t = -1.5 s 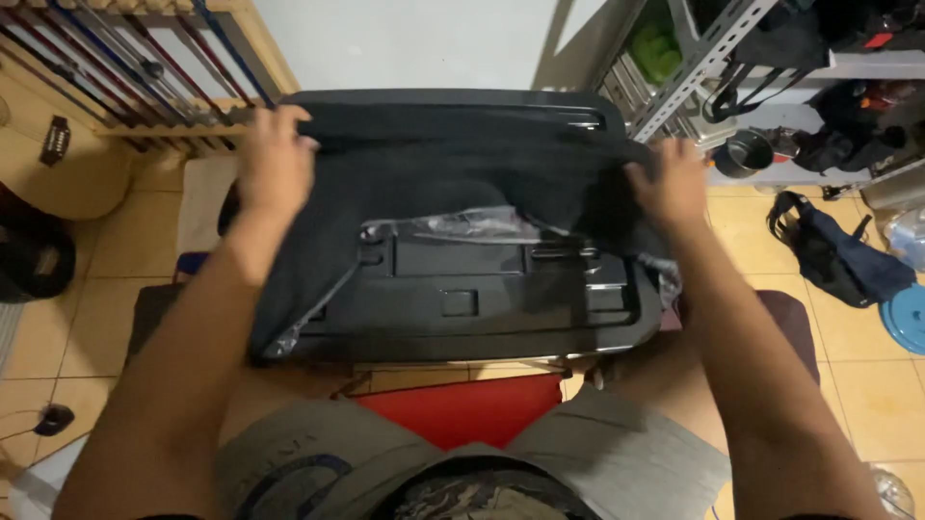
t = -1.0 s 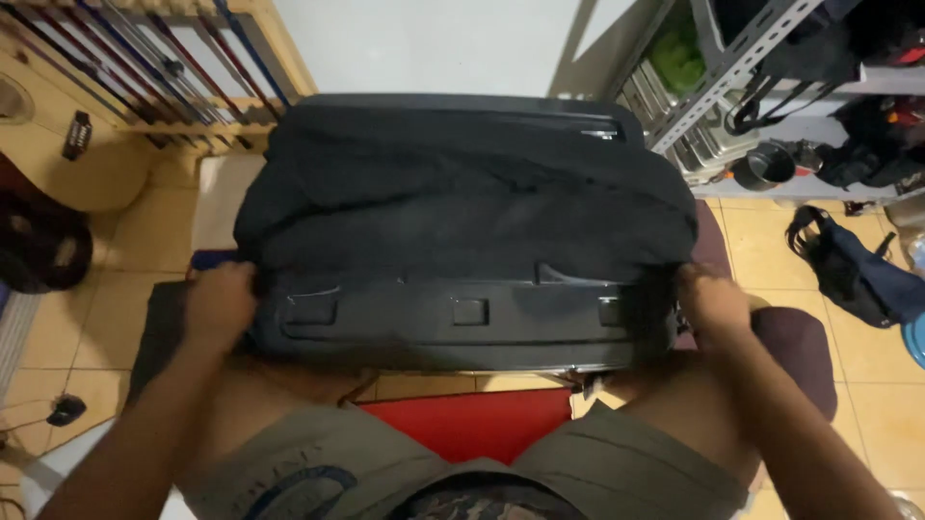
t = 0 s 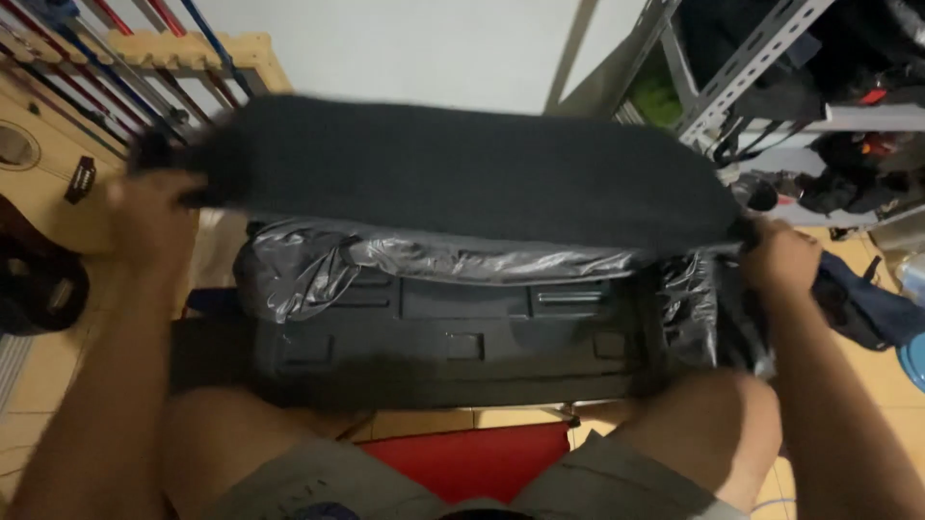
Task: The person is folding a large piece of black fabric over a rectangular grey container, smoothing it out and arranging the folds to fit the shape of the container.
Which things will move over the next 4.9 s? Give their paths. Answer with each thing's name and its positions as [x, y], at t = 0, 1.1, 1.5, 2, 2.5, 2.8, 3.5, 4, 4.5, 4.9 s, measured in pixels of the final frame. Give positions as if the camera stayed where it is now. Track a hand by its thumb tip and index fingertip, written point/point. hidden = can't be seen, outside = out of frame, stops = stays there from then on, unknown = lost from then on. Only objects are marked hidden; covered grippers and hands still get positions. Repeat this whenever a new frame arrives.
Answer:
black fabric with silver lining: [470, 195] [454, 215] [454, 198] [445, 220] [453, 207] [459, 202] [468, 213] [463, 234] [456, 256] [468, 262]
left hand: [169, 208]/[197, 177] [270, 278]/[277, 274] [210, 274]/[220, 267] [344, 306]/[315, 315] [316, 287]/[310, 276] [262, 262]/[263, 267] [189, 281]/[204, 254] [211, 298]/[219, 290] [147, 323]/[164, 303] [185, 344]/[190, 343]
right hand: [750, 245]/[758, 234] [628, 264]/[629, 251] [686, 225]/[680, 213] [659, 229]/[670, 230] [629, 270]/[644, 232] [681, 233]/[683, 225] [757, 258]/[747, 265] [696, 315]/[692, 278] [766, 275]/[769, 270] [717, 326]/[713, 320]

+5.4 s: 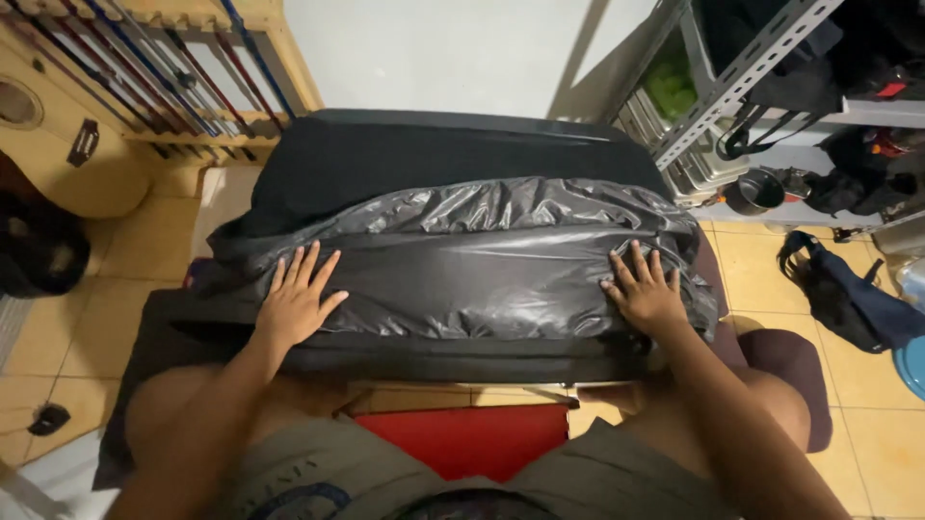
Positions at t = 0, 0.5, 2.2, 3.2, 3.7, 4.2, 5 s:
black fabric with silver lining: [462, 234] [460, 224] [478, 170] [462, 233] [457, 232] [462, 224] [458, 234]
left hand: [344, 293]/[337, 253] [329, 243]/[321, 241] [146, 128]/[163, 79] [250, 304]/[247, 262] [377, 342]/[360, 301] [345, 314]/[312, 294] [296, 316]/[312, 291]
right hand: [606, 287]/[613, 255] [616, 250]/[624, 243] [776, 208]/[787, 167] [683, 314]/[693, 294] [615, 343]/[605, 314] [646, 321]/[637, 291] [683, 305]/[687, 292]

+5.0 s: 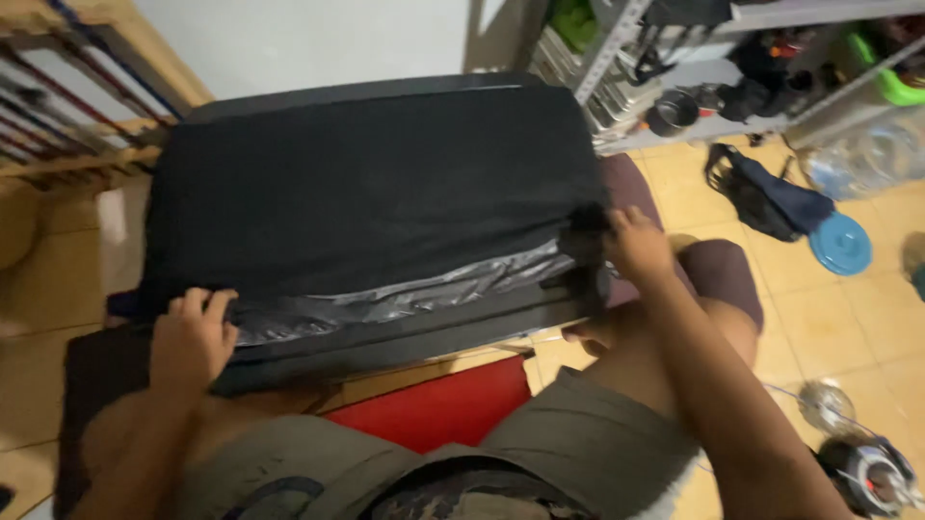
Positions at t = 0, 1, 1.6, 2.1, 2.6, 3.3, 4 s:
left hand: [223, 328]/[233, 299] [175, 332]/[174, 332] [269, 346]/[279, 315] [257, 344]/[265, 309] [211, 330]/[211, 320] [259, 329]/[262, 312] [246, 328]/[253, 303]
right hand: [611, 237]/[613, 223] [633, 254]/[630, 252] [588, 276]/[587, 261] [573, 248]/[566, 229] [619, 233]/[617, 224] [565, 237]/[569, 239] [626, 241]/[625, 247]

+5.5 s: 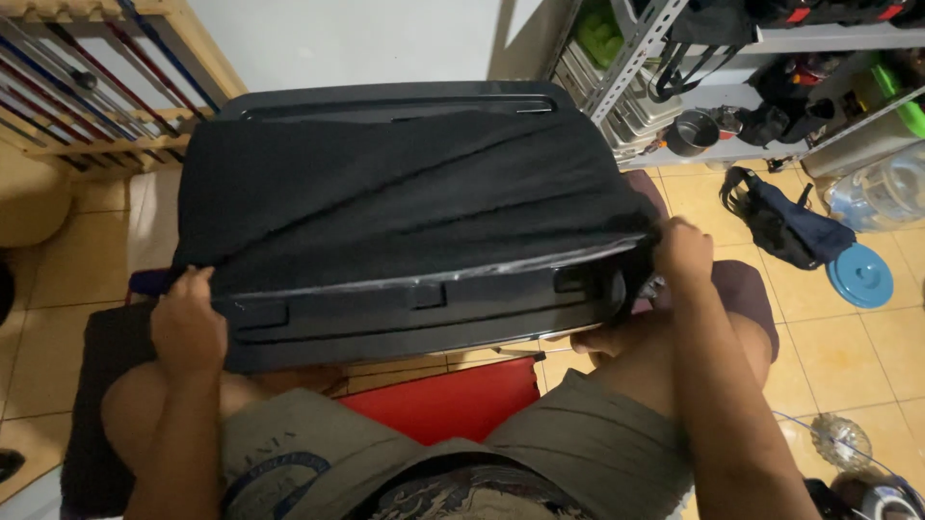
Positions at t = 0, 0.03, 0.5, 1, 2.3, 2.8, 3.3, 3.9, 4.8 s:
black fabric with silver lining: [405, 202] [405, 203] [389, 215] [393, 213] [402, 209] [407, 211] [402, 215] [402, 216] [410, 203]
left hand: [196, 302]/[208, 271] [206, 305]/[215, 274] [356, 341]/[371, 316] [485, 336]/[469, 290] [417, 321]/[424, 309] [380, 290]/[386, 278] [368, 331]/[372, 326] [350, 327]/[364, 293] [320, 300]/[324, 279]
right hand: [664, 244]/[658, 235] [661, 251]/[656, 241] [619, 280]/[621, 275] [595, 287]/[591, 253] [632, 272]/[630, 275] [644, 248]/[648, 238] [642, 258]/[641, 264] [596, 245]/[591, 234] [635, 219]/[638, 211]

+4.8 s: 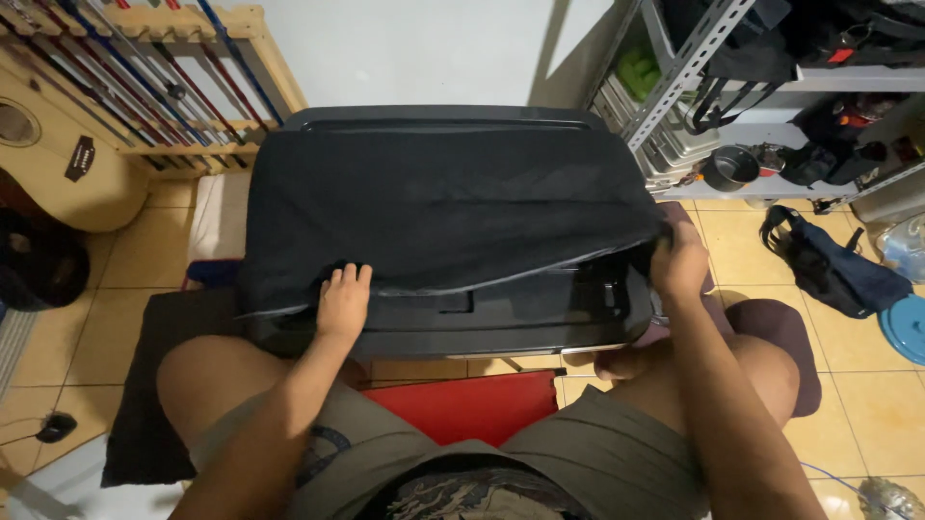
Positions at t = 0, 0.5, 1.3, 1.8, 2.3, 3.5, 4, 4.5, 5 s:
black fabric with silver lining: [448, 209] [449, 207] [446, 208] [453, 51] [453, 188] [445, 76] [429, 163] [416, 132] [422, 181]
left hand: [357, 294]/[363, 275] [334, 275]/[326, 256] [200, 261]/[209, 239] [96, 54]/[136, 53] [198, 253]/[199, 255] [68, 48]/[60, 30] [176, 220]/[188, 191] [136, 176]/[118, 131] [272, 233]/[272, 208]
right hand: [666, 239]/[669, 231] [623, 266]/[641, 242] [708, 274]/[729, 282] [795, 135]/[799, 106] [713, 266]/[704, 270] [799, 125]/[808, 116] [704, 246]/[696, 238] [724, 195]/[729, 183] [505, 263]/[502, 222]

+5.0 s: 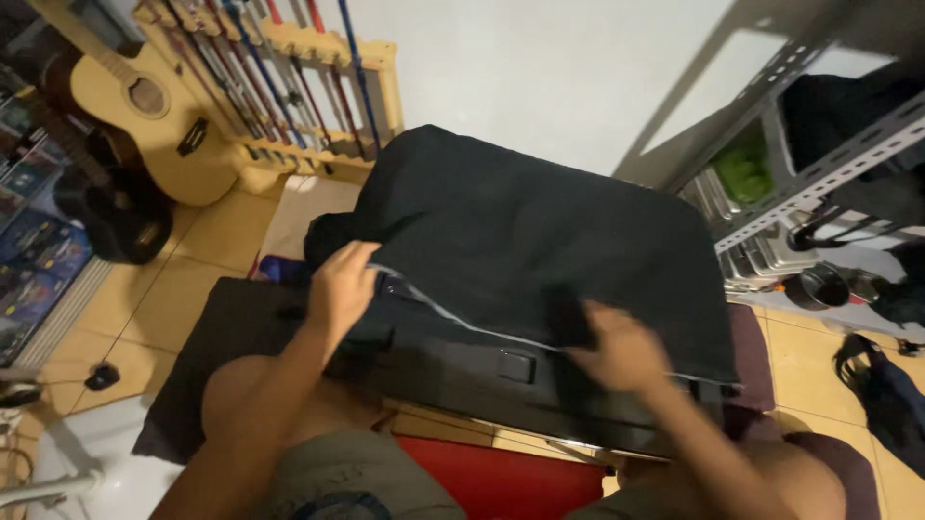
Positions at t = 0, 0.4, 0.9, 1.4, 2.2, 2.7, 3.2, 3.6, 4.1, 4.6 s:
black fabric with silver lining: [528, 253] [524, 247] [489, 187] [499, 200] [479, 249] [466, 252] [484, 253] [507, 251] [530, 251] [535, 257]
left hand: [373, 269]/[380, 245] [363, 269]/[366, 247] [298, 115]/[299, 116] [275, 192]/[281, 193] [241, 289]/[244, 274] [194, 268]/[195, 256] [192, 301]/[197, 285] [405, 327]/[416, 300] [447, 316]/[464, 304] [396, 310]/[416, 289]
right hand: [590, 352]/[594, 309] [512, 267]/[508, 250] [568, 179]/[565, 175] [574, 236]/[565, 233] [535, 336]/[533, 323] [457, 305]/[447, 284] [705, 331]/[706, 318] [713, 360]/[737, 334] [722, 336]/[725, 318] [753, 376]/[741, 360]

